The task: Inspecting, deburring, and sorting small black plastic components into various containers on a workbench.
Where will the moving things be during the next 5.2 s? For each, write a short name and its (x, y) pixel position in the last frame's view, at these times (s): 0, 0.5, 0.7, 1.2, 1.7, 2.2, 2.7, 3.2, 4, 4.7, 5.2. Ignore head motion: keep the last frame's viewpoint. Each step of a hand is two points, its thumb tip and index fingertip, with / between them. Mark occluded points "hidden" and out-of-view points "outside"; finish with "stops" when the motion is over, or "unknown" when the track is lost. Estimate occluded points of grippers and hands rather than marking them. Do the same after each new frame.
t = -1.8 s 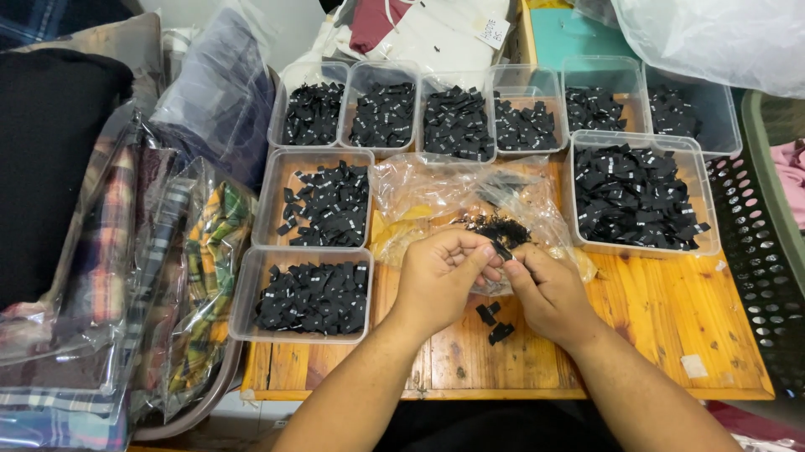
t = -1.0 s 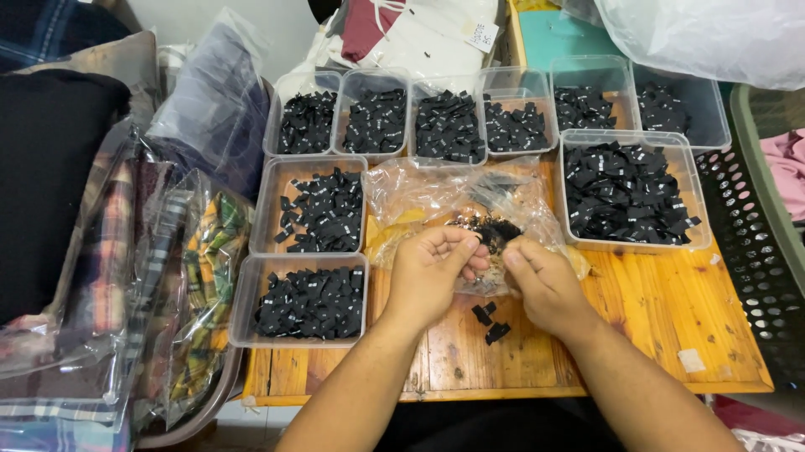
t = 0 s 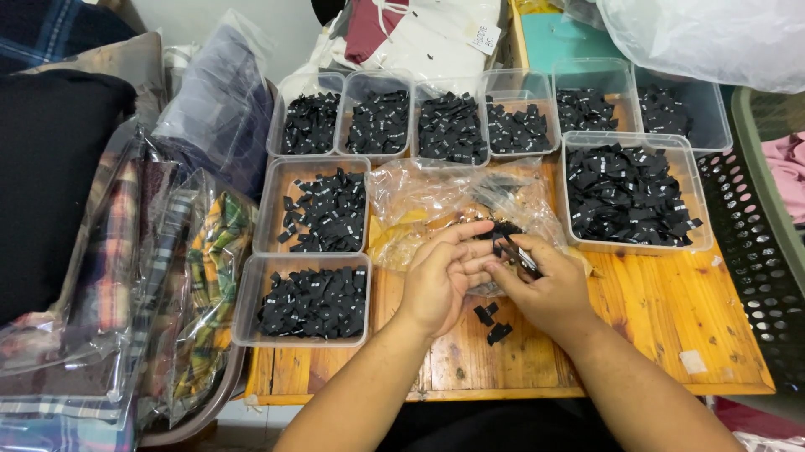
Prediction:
small black thread snips: (522, 260) (524, 264) (528, 263) (535, 249) (539, 248) (508, 245) (496, 250) stops
left hand: (464, 248)/(489, 224) (488, 254)/(490, 225) (485, 255)/(484, 224) (490, 260)/(489, 228) (490, 254)/(495, 238) (477, 241)/(482, 232) (481, 243)/(488, 240) stops
right hand: (489, 260)/(498, 243) (498, 260)/(497, 252) (505, 258)/(502, 243) (509, 249)/(505, 243) (515, 245)/(508, 241) (515, 253)/(499, 270) (506, 261)/(494, 267) (507, 262)/(493, 270) stops

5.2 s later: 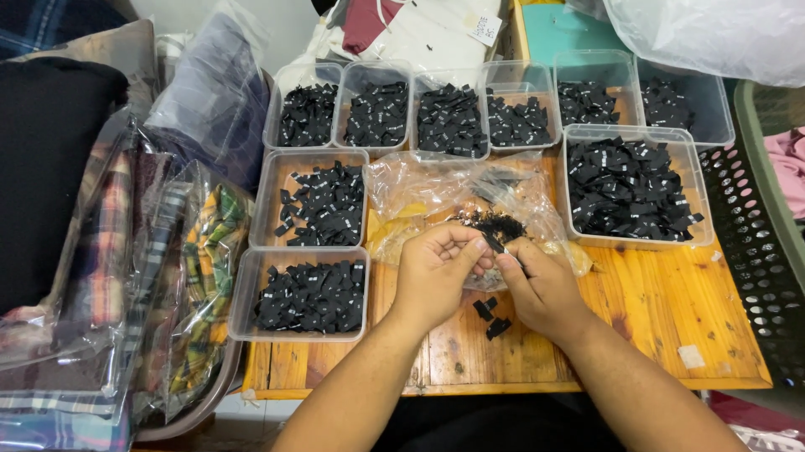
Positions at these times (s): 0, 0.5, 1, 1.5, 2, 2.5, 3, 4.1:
small black thread snips: (496, 245) (497, 252) (518, 234) (524, 240) (530, 240) (534, 242) (535, 239) (518, 270)
small black tag with white print: (483, 310) (483, 310) (483, 310) (483, 310) (483, 310) (483, 310) (483, 310) (480, 272)
left hand: (482, 240)/(485, 238) (479, 236)/(484, 237) (461, 230)/(482, 226) (481, 246)/(487, 231) (453, 155)/(463, 140) (481, 206)/(486, 188) (478, 312)/(488, 298) (464, 279)/(468, 276)
right hand: (503, 255)/(498, 266) (501, 249)/(495, 264) (530, 237)/(513, 260) (536, 239)/(519, 263) (535, 247)/(521, 264) (544, 249)/(526, 266) (546, 246)/(530, 271) (495, 281)/(494, 269)

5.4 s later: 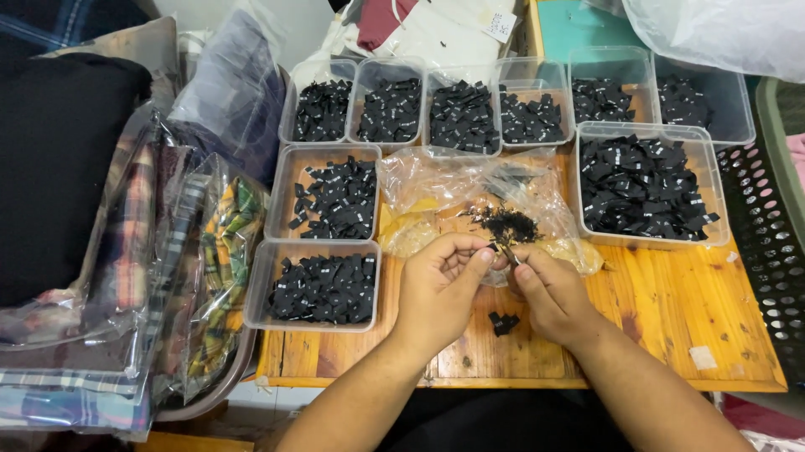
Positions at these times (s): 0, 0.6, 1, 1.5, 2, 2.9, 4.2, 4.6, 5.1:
small black thread snips: (509, 255) (504, 258) (503, 259) (502, 258) (500, 256) (494, 254) (530, 261) (534, 259) (536, 254)
right hand: (520, 265)/(497, 273) (514, 268)/(502, 281) (515, 267)/(504, 285) (512, 264)/(503, 284) (510, 265)/(502, 282) (505, 261)/(496, 277) (504, 261)/(504, 254) (506, 258)/(506, 255) (510, 257)/(508, 248)

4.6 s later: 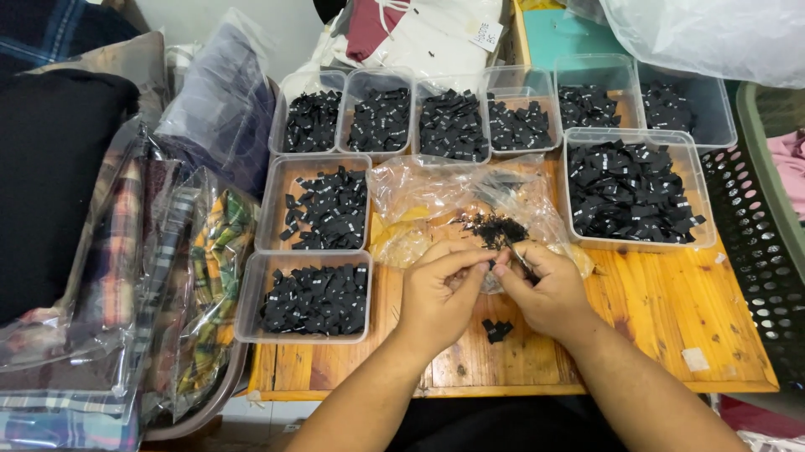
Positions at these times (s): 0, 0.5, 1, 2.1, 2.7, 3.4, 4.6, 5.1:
small black thread snips: (525, 265) (527, 260) (524, 259) (487, 260) (485, 259) (484, 258) (500, 240) (502, 240)
small black tag with white print: (491, 262) (484, 254) (491, 258) (477, 253) (477, 252) (476, 250) (473, 240) (471, 248)
left hand: (488, 263)/(496, 253) (476, 262)/(477, 251) (488, 264)/(490, 254) (473, 259)/(476, 253) (472, 258)/(476, 253) (470, 256)/(474, 251) (466, 243)/(475, 236) (458, 246)/(475, 238)
right hand: (498, 265)/(497, 261) (501, 264)/(499, 255) (498, 262)/(497, 256) (499, 267)/(492, 286) (497, 267)/(492, 285) (496, 266)/(492, 284) (514, 243)/(501, 270) (515, 244)/(501, 267)

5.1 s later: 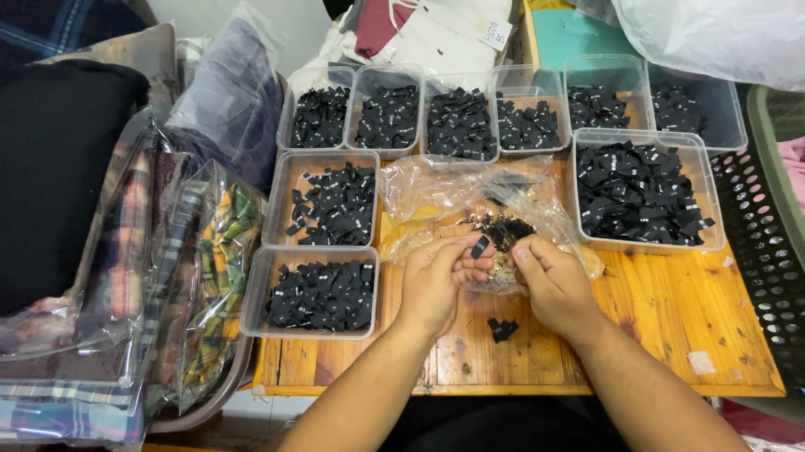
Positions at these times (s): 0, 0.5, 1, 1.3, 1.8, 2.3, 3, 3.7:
small black thread snips: (511, 240) (517, 244) (524, 249) (527, 251) (549, 256) (544, 259) (537, 261) (540, 276)
small black tag with white print: (479, 247) (495, 233) hidden hidden hidden hidden hidden hidden
small black tag: (493, 324) (493, 324) (493, 324) (493, 324) hidden hidden (497, 271) (506, 274)
left hand: (467, 245)/(483, 237) (482, 239)/(485, 216) (451, 137)/(452, 126) (468, 150)/(438, 99) (522, 342)/(528, 316) (500, 335)/(518, 305) (490, 275)/(494, 257) (507, 280)/(511, 263)
right hand: (524, 243)/(509, 267) (527, 251)/(513, 263) (521, 257)/(510, 262) (530, 259)/(517, 265) (553, 268)/(537, 276) (549, 271)/(534, 272) (543, 269)/(529, 275) (518, 277)/(517, 281)

